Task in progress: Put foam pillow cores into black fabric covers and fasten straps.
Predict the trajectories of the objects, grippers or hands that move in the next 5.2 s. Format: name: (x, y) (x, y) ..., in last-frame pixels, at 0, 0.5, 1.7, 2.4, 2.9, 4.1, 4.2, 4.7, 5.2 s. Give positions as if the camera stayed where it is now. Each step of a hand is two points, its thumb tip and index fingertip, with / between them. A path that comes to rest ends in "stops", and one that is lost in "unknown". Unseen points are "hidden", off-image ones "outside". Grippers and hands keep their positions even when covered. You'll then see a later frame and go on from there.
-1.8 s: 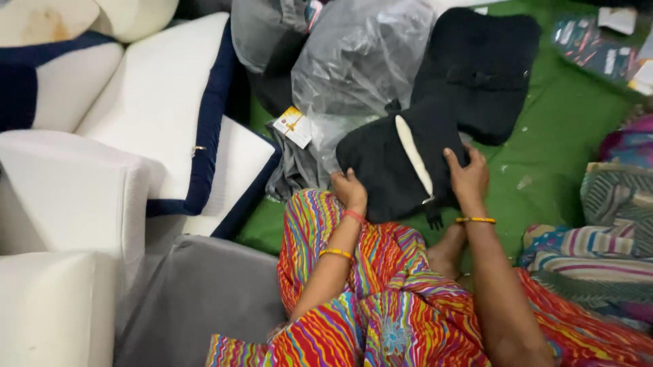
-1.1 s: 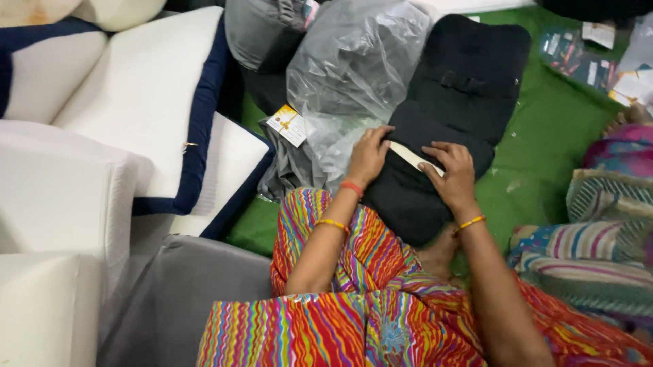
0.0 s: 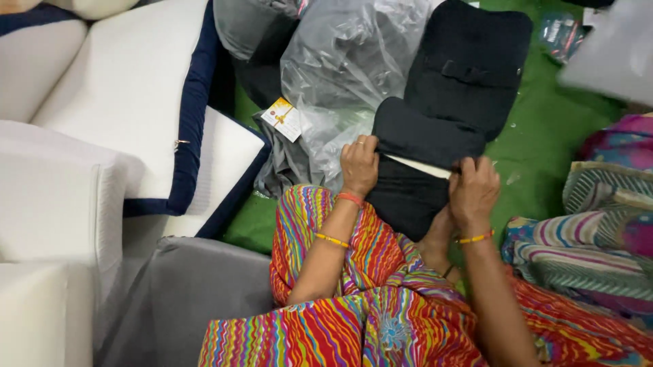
black neck pillow with zippered cover and buckle strap: (420, 166) (417, 166) (410, 211) (399, 209) (415, 198) (401, 188) (395, 180) (396, 172) (386, 166)
left hand: (375, 153)/(374, 143) (369, 152)/(369, 146) (417, 150)/(410, 157) (400, 151)/(395, 152) (352, 190)/(341, 195) (329, 148)/(319, 171) (334, 145)/(320, 165) (395, 164)/(387, 155) (396, 187)/(390, 177)
right hand: (453, 174)/(459, 168) (471, 190)/(467, 183) (439, 197)/(433, 149) (426, 193)/(421, 152) (449, 158)/(447, 136) (450, 153)/(438, 134) (434, 159)/(433, 137) (414, 172)/(437, 151) (437, 152)/(443, 144)

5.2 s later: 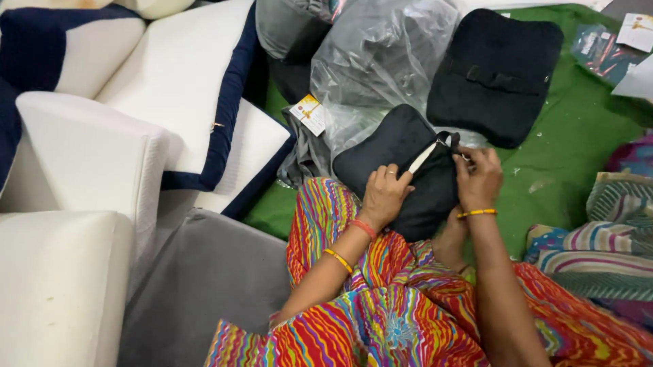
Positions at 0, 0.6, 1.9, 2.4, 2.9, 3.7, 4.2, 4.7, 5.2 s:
black neck pillow with zippered cover and buckle strap: (405, 168) (404, 167) (411, 165) (420, 148) (405, 146) (410, 155) (421, 154) (418, 157) (412, 155)
left hand: (413, 188)/(408, 178) (411, 185)/(407, 183) (379, 203)/(378, 196) (407, 171)/(400, 149) (372, 173)/(360, 151) (364, 177)/(385, 154) (363, 140)/(368, 144) (401, 157)/(399, 151) (402, 154)/(399, 149)
right hand: (457, 158)/(464, 150) (446, 146)/(447, 144) (399, 210)/(403, 212) (423, 154)/(425, 160) (386, 149)/(401, 152) (451, 138)/(467, 128) (472, 131)/(476, 130) (441, 170)/(441, 144) (428, 161)/(431, 156)

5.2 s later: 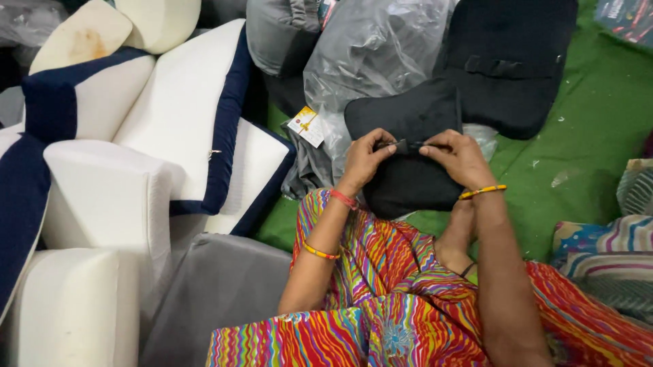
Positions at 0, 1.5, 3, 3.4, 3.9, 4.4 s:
black neck pillow with zippered cover and buckle strap: (406, 148) (410, 148) (431, 161) (428, 151) (432, 173) (389, 146)
left hand: (394, 148)/(392, 143) (405, 151)/(404, 146) (350, 139)/(367, 149) (311, 124)/(335, 133) (338, 148)/(332, 141) (311, 121)/(332, 106)
right hand: (424, 151)/(428, 146) (429, 144)/(427, 143) (517, 121)/(498, 110) (480, 131)/(491, 115) (481, 130)/(487, 121) (446, 197)/(429, 157)

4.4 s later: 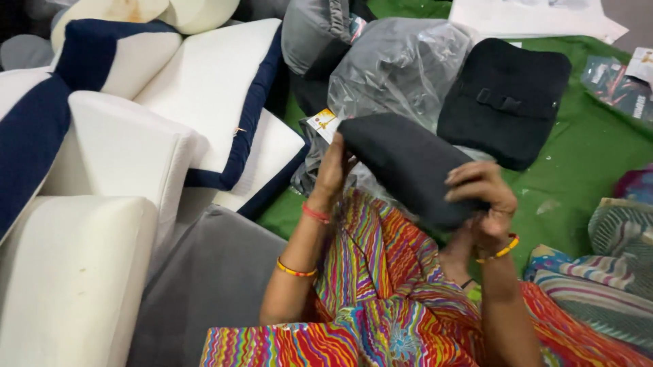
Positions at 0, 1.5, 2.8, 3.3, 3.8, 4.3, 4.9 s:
black neck pillow with zippered cover and buckle strap: (413, 168) (453, 170) (425, 178) (423, 183) (429, 180) (448, 204) (440, 209)
left hand: (336, 134)/(355, 124) (408, 152)/(406, 150) (364, 153)/(367, 167) (353, 161)/(357, 170) (349, 158)/(359, 159) (370, 153)/(368, 141) (479, 167)/(471, 161)
right hand: (477, 219)/(459, 183) (484, 136)/(493, 132) (423, 177)/(447, 147) (482, 184)/(509, 189) (477, 183)/(477, 183) (537, 187)/(526, 208) (483, 197)/(477, 180)

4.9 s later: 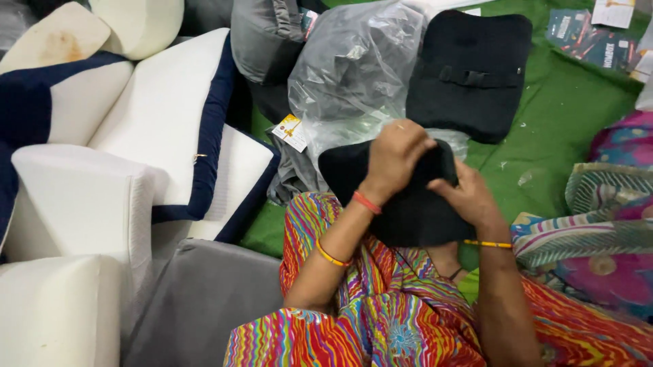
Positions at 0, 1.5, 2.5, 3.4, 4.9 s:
black neck pillow with zippered cover and buckle strap: (403, 194) (422, 210) (419, 192) (408, 198) (405, 215)
left hand: (433, 145)/(425, 140) (339, 156)/(328, 180) (338, 153)/(343, 158) (422, 152)/(411, 125) (371, 161)/(369, 149)
right hand: (443, 175)/(438, 157) (592, 173)/(498, 191) (490, 171)/(480, 136) (433, 189)/(449, 143) (453, 162)/(447, 147)

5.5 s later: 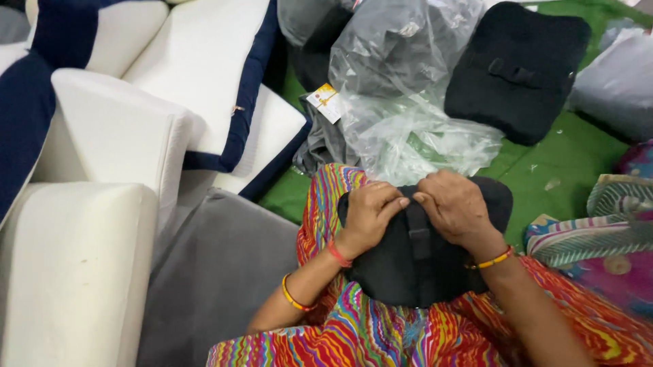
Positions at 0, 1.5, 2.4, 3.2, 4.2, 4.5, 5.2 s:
black neck pillow with zippered cover and buckle strap: (420, 243) (427, 253) (435, 262) (441, 259) (419, 221) (406, 226) (446, 217)
left hand: (407, 200)/(397, 202) (434, 207)/(419, 194) (431, 200)/(426, 197) (435, 183)/(424, 191) (333, 199)/(323, 194) (406, 199)/(379, 176) (411, 176)/(390, 161)
right hand: (417, 195)/(423, 194) (444, 223)/(450, 199) (455, 199)/(454, 203) (468, 196)/(458, 208) (471, 141)/(457, 163) (436, 159)/(428, 165) (493, 170)/(492, 174)

